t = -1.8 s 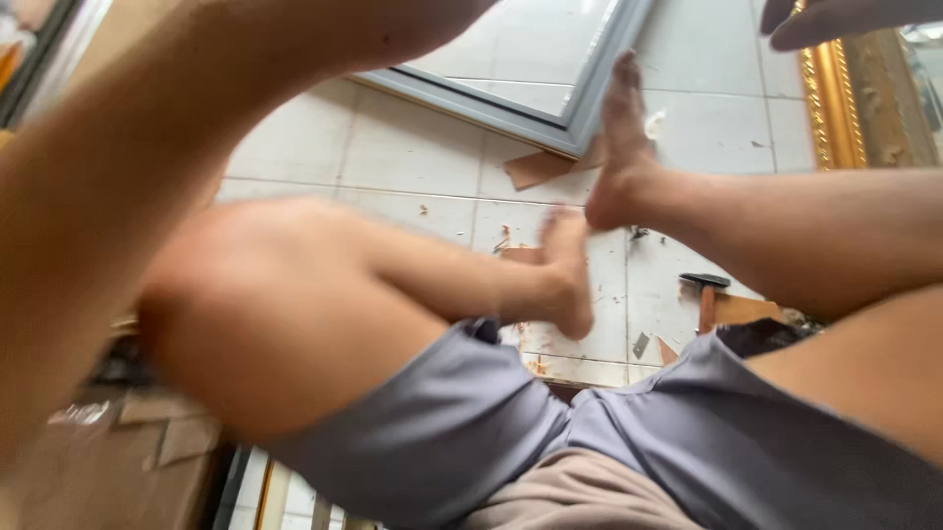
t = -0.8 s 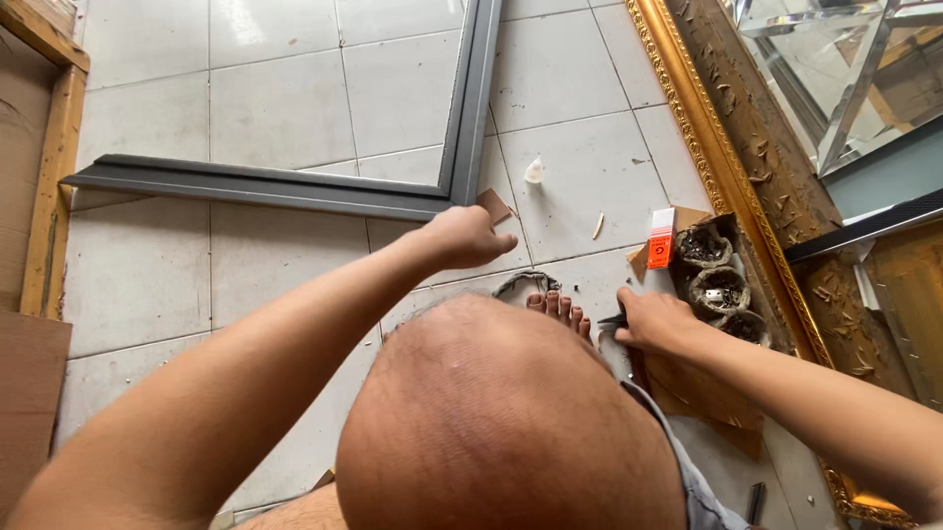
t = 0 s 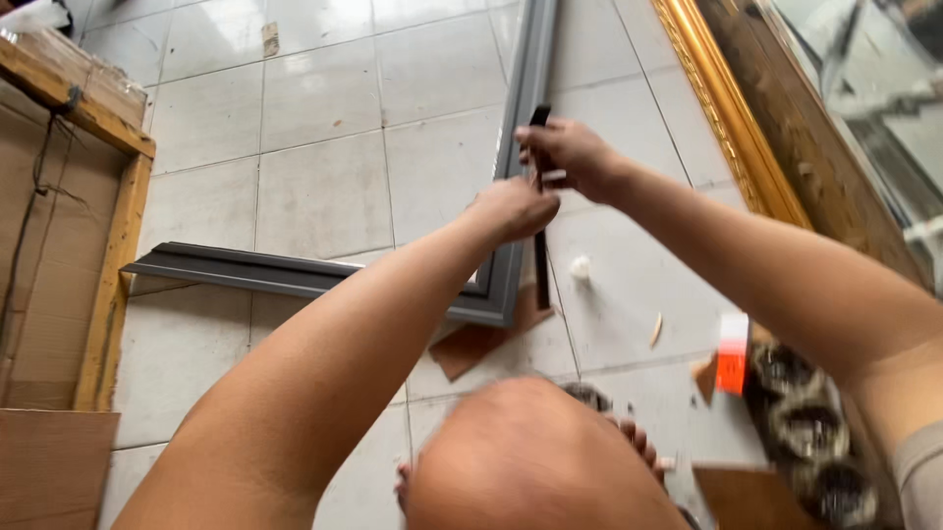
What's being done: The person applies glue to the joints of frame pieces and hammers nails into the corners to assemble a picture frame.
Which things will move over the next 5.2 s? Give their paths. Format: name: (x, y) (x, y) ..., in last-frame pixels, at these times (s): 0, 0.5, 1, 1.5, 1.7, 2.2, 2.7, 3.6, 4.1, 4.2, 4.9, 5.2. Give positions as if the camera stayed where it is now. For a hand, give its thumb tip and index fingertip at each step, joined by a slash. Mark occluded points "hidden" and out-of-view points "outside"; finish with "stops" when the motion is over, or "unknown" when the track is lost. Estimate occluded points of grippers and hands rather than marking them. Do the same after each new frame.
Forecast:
wooden-handled hammer: (539, 206) (400, 138) (392, 38) (394, 20) outside outside outside outside outside outside outside outside
bunch of triangular board pieces: hidden hidden hidden (293, 90) (293, 90) (293, 90) (293, 90) (293, 90) (293, 90) (293, 90) outside outside
left hand: (556, 200)/(530, 218) (421, 139)/(420, 167) (407, 38)/(407, 52) (405, 20)/(399, 51) outside outside outside outside outside outside outside outside
right hand: (512, 137)/(520, 146) (406, 118)/(410, 131) (369, 10)/(369, 34) outside/(369, 3) outside outside outside outside outside outside outside outside

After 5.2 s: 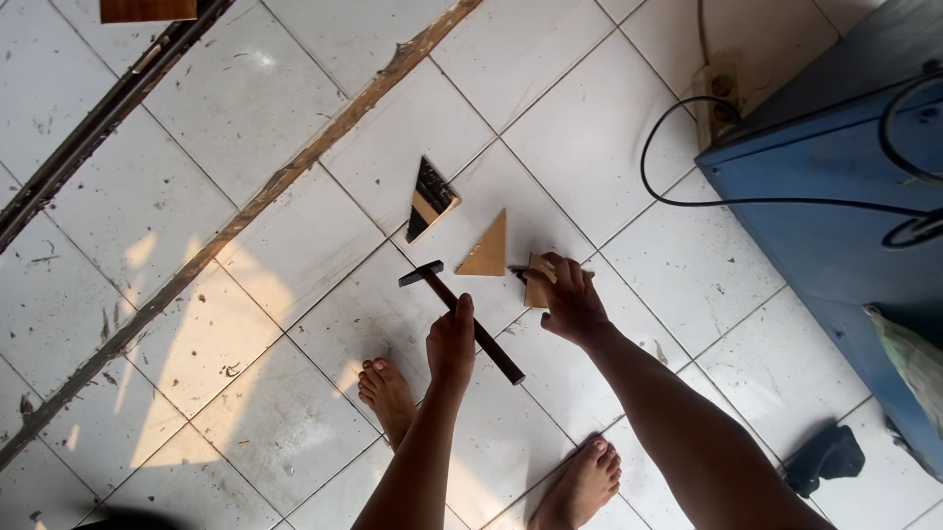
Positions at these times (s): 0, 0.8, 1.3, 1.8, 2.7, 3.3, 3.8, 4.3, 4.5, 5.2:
wooden-handled hammer: (466, 318) (404, 290) (403, 263) (392, 263) (210, 245) hidden hidden hidden hidden hidden
bunch of triangular board pieces: (533, 280) (408, 213) (420, 202) (402, 182) (305, 217) outside hidden hidden hidden hidden
left hand: (469, 323)/(468, 313) (409, 300)/(408, 292) (402, 269)/(405, 258) (391, 278)/(393, 267) (209, 240)/(231, 252) unknown
right hand: (550, 314)/(533, 273) (437, 268)/(393, 228) (446, 266)/(411, 252) (401, 215)/(413, 154) (270, 172)/(327, 144) unknown

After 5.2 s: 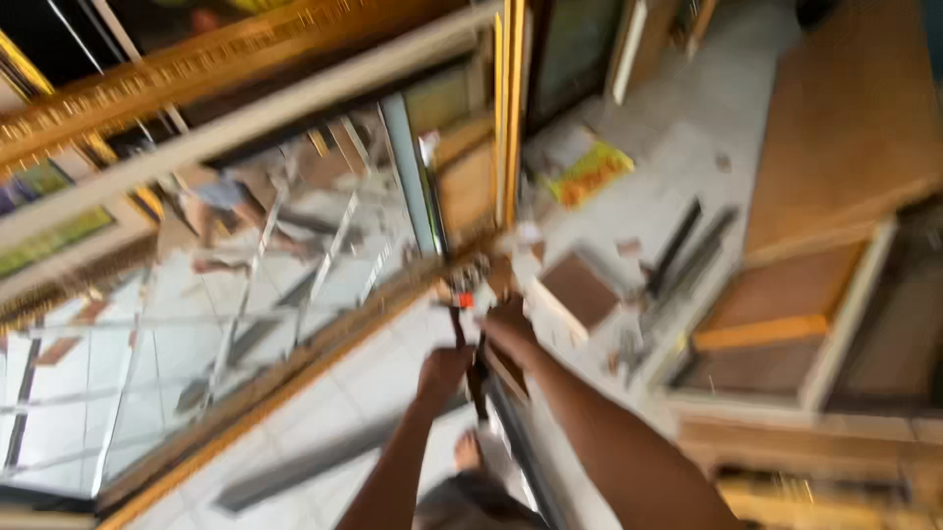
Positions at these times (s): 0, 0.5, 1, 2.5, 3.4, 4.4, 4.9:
wooden-handled hammer: (467, 361) (538, 311) (536, 298) (512, 322) hidden (556, 320) (556, 320)
bunch of triangular board pieces: (504, 368) (565, 289) (557, 271) hidden (514, 216) stops
left hand: (479, 334)/(471, 356) (541, 286)/(541, 311) (530, 280)/(541, 296) (528, 320)/(523, 329) (556, 378)/(572, 381) (512, 379)/(519, 344) (511, 370)/(524, 337)
right hand: (473, 310)/(506, 283) (529, 259)/(536, 220) (523, 249)/(517, 221) (528, 326)/(520, 322) (567, 377)/(561, 372) (537, 333)/(543, 330) (547, 343)/(539, 345)

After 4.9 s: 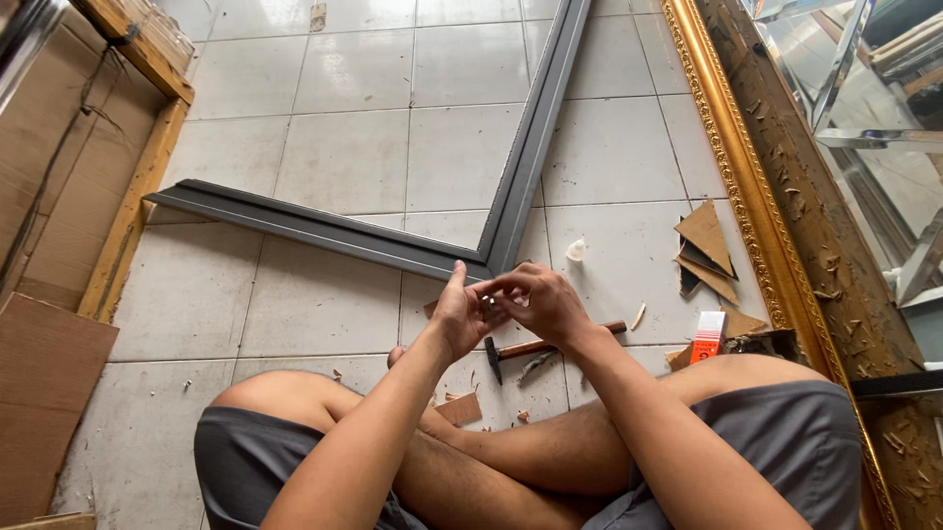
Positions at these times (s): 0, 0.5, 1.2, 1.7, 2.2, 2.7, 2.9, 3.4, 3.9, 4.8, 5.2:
left hand: (452, 259)/(507, 279) (466, 256)/(508, 282) (449, 259)/(503, 278) (472, 255)/(502, 276) (475, 279)/(480, 277) (475, 283)/(479, 277) (475, 284)/(478, 276) (476, 287)/(478, 277) (474, 286)/(477, 277) (474, 286)/(477, 278) (467, 294)/(475, 287)
right hand: (504, 298)/(498, 284) (402, 430)/(415, 429) (497, 288)/(493, 280) (496, 285)/(500, 282) (504, 253)/(511, 257) (495, 264)/(502, 264) (496, 267)/(497, 260) (499, 277)/(491, 266) (500, 275)/(485, 262) (500, 279)/(490, 247) (508, 362)/(508, 343)

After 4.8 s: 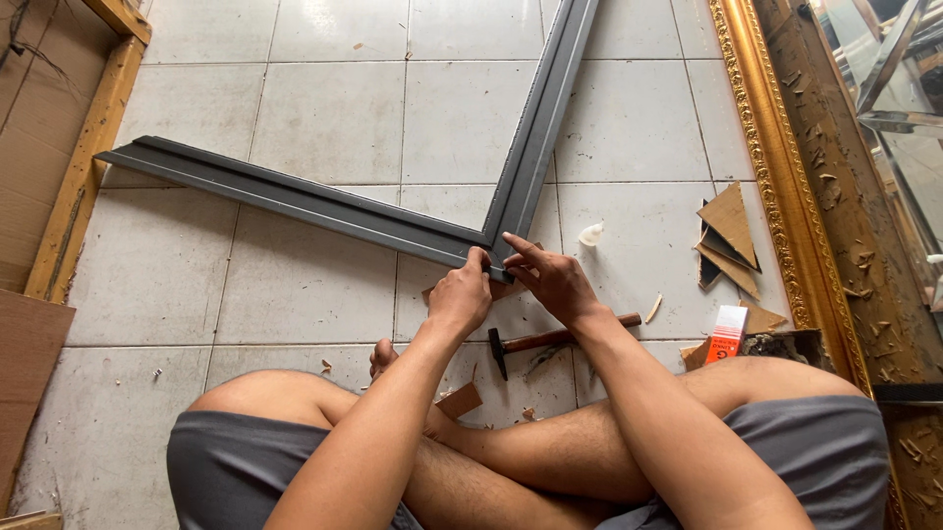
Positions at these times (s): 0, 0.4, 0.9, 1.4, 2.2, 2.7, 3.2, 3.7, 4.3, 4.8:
wooden-handled hammer: (554, 337) (563, 340) (551, 284) (544, 277) (530, 289) (544, 272) (540, 267) (529, 292) (531, 281) (529, 282)
left hand: (484, 275)/(486, 265) (477, 284)/(484, 275) (489, 329)/(510, 287) stops
right hand: (513, 268)/(505, 233) (520, 360)/(519, 340) (546, 289)/(541, 251) (537, 289)/(530, 248) (526, 293)/(517, 259) (533, 288)/(529, 248) (535, 283)/(531, 245) (526, 292)/(518, 255) stops

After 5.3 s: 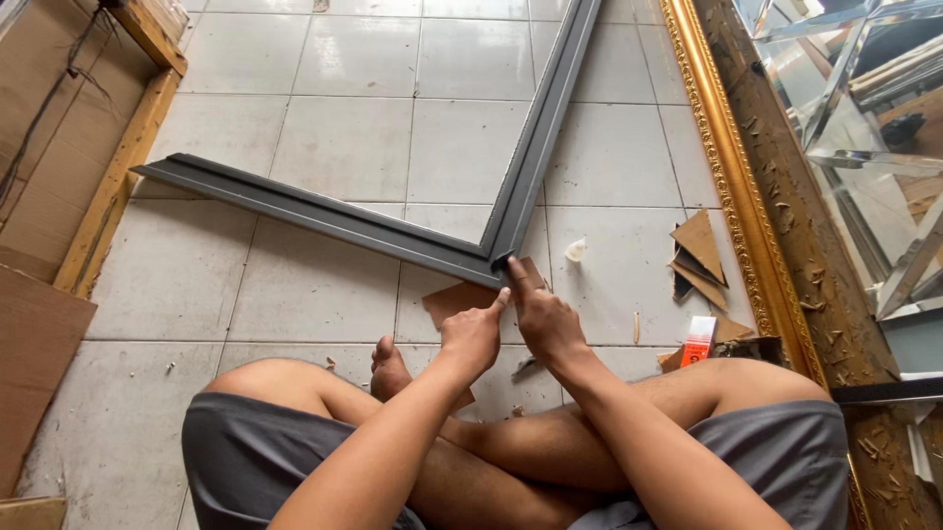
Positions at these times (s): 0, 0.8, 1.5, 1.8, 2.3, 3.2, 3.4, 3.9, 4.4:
wooden-handled hammer: (519, 281) (568, 343) (564, 348) stops
gray L-shaped frame section: (491, 262) (491, 262) (491, 262) (491, 262) (492, 268) (490, 265) (499, 257) (520, 193) (614, 165)
left hand: (480, 329)/(503, 294) (464, 301)/(469, 297) (467, 35)/(476, 23) (457, 195)/(467, 207) (446, 255)/(450, 266) (361, 269)/(394, 277) (353, 267)/(392, 273) (463, 224)/(491, 240) (598, 197)/(616, 223)
right hand: (510, 290)/(507, 261) (532, 339)/(535, 331) (540, 56)/(539, 42) (517, 190)/(525, 197) (506, 259)/(509, 287) (400, 263)/(402, 213) (404, 258)/(403, 211) (458, 196)/(470, 134) (599, 172)/(661, 78)

